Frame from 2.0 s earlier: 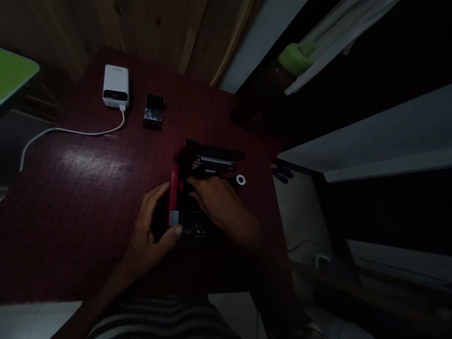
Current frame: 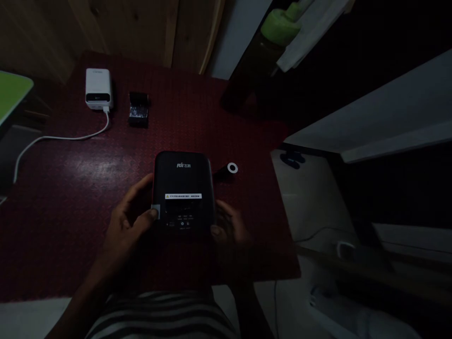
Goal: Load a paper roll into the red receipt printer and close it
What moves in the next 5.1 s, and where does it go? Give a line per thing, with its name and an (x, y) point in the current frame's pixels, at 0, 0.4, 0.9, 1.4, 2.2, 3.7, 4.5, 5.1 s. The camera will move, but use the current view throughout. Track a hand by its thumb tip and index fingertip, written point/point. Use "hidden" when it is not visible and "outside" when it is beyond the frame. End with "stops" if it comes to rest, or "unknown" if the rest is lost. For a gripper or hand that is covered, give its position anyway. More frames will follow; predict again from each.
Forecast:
black paper roll with white end: hidden hidden hidden (182, 179) (249, 211) hidden hidden hidden
black paper roll with white end: (228, 170) (228, 170) (228, 170) (228, 170) (228, 170) (183, 181) hidden hidden
left hand: (158, 203)/(152, 176) (159, 202)/(155, 175) (156, 205)/(153, 175) (161, 214)/(152, 178) (160, 213)/(152, 177) (162, 213)/(153, 177) (162, 214)/(153, 179) (152, 146)/(160, 153)
right hand: (211, 221)/(214, 200) (204, 227)/(209, 202) (213, 220)/(211, 197) (180, 182)/(167, 179) (242, 218)/(246, 203) (188, 186)/(173, 184) (188, 194)/(163, 194) (190, 211)/(175, 212)

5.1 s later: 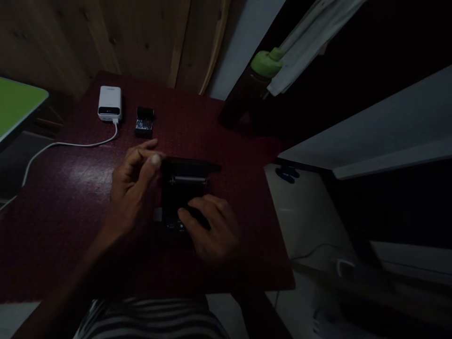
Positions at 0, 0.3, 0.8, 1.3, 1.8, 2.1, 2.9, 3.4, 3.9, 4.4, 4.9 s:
black paper roll with white end: hidden hidden hidden (217, 220) (217, 220) (217, 220) (217, 220) (217, 220) (217, 220) (217, 220) (240, 223)
black paper roll with white end: hidden hidden hidden hidden hidden hidden hidden (193, 190) (225, 178) (219, 181) (219, 181)
left hand: (161, 154)/(166, 160) (165, 193)/(153, 169) (166, 196)/(159, 174) (161, 205)/(157, 181) (162, 204)/(159, 180) (161, 206)/(157, 180) (167, 215)/(157, 181) stops
right hand: (190, 213)/(176, 214) (189, 220)/(177, 217) (191, 221)/(180, 207) (212, 220)/(210, 205) (212, 220)/(210, 206) (212, 219)/(209, 203) (182, 186)/(171, 181) (199, 197)/(192, 187) (220, 183)/(224, 174) (225, 211)/(224, 196) (236, 227)/(226, 211)

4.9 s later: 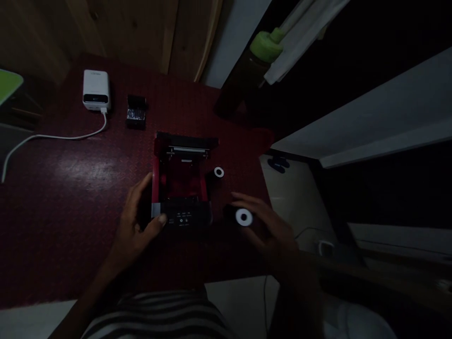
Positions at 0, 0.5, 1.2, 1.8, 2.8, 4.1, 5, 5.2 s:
black paper roll with white end: (239, 216) (177, 183) hidden hidden hidden hidden (178, 185) (240, 200)
left hand: (165, 210)/(153, 173) (165, 212)/(151, 174) (166, 212)/(153, 173) (148, 181)/(146, 156) (165, 187)/(156, 163) (157, 201)/(153, 175) (163, 214)/(152, 176) (162, 214)/(152, 177)
right hand: (235, 219)/(225, 204) (182, 183)/(172, 183) (180, 192)/(160, 191) (182, 194)/(173, 201) (192, 211)/(179, 205) (203, 223)/(210, 199) (183, 190)/(174, 183) (230, 206)/(229, 191)

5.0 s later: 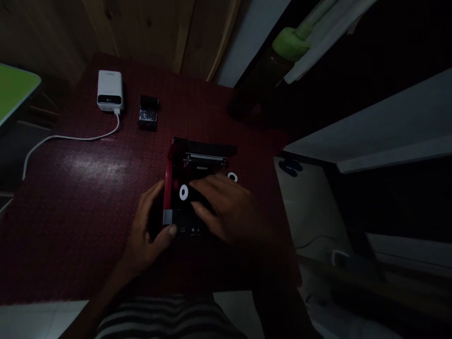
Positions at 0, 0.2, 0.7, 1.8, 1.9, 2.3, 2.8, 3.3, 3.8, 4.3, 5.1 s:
red and black receipt printer with hinged lid: (194, 189) (194, 189) (195, 191) (194, 189) (195, 188) (195, 189) (196, 190) (199, 197) (196, 199) (196, 198) (195, 194)
black paper roll with white end: (192, 193) (263, 216) (229, 217) hidden hidden hidden hidden hidden hidden hidden hidden
black paper roll with white end: (231, 178) (231, 178) (231, 178) (223, 203) (193, 190) hidden hidden hidden hidden hidden hidden
left hand: (175, 222)/(165, 182) (175, 221)/(165, 182) (176, 220)/(164, 181) (175, 219)/(164, 181) (175, 221)/(166, 182) (177, 221)/(166, 182) (175, 221)/(165, 182) (176, 139)/(178, 151) (178, 196)/(167, 173) (171, 206)/(163, 179) (173, 208)/(164, 181)
right hand: (196, 197)/(187, 190) (250, 219)/(250, 204) (225, 223)/(222, 209) (231, 209)/(218, 191) (198, 194)/(188, 189) (195, 189)/(183, 192) (202, 198)/(176, 194) (208, 212)/(194, 214) (204, 224)/(196, 218) (215, 228)/(217, 205) (213, 235)/(233, 210)

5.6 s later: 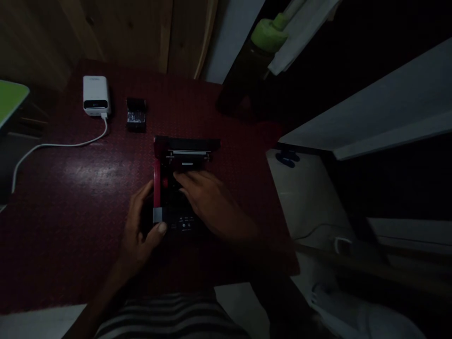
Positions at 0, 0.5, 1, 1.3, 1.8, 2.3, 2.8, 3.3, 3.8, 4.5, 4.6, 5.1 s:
black paper roll with white end: hidden hidden (220, 212) (220, 212) (221, 212) (206, 206) (178, 186) hidden hidden hidden hidden hidden
black paper roll with white end: hidden (178, 183) (240, 169) (221, 175) stops
left hand: (165, 218)/(155, 182) (165, 217)/(154, 182) (164, 216)/(153, 181) (164, 216)/(152, 181) (165, 215)/(154, 181) (163, 217)/(153, 180) (164, 217)/(152, 181) (164, 219)/(153, 182) (144, 143)/(156, 131) (166, 192)/(155, 169) (167, 191)/(156, 169) (161, 205)/(153, 177)
right hand: (185, 186)/(170, 183) (181, 189)/(172, 188) (233, 172)/(240, 164) (216, 180)/(218, 171) (220, 224)/(220, 205) (210, 210)/(198, 199) (182, 186)/(175, 190) (183, 202)/(167, 207) (190, 204)/(181, 210) (185, 221)/(190, 216) (183, 223)/(190, 217) (210, 226)/(220, 201)

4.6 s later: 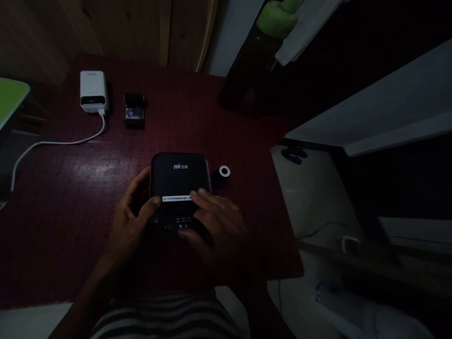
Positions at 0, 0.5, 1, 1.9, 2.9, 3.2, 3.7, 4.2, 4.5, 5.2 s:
black paper roll with white end: (221, 173) (221, 173) (221, 173) (221, 173) (221, 173) (221, 173) (247, 180) (181, 183) (176, 183) hidden
left hand: (162, 192)/(152, 168) (157, 205)/(149, 176) (156, 203)/(151, 175) (161, 216)/(148, 177) (162, 214)/(150, 176) (163, 214)/(150, 176) (162, 214)/(149, 176) (162, 215)/(151, 178) stops
right hand: (179, 225)/(186, 218) (209, 227)/(219, 201) (202, 228)/(212, 204) (178, 186)/(168, 186) (215, 222)/(212, 205) (243, 210)/(237, 195) (241, 188)/(238, 172) (186, 186)/(176, 184) (181, 185)/(173, 189) (195, 208)/(168, 211)

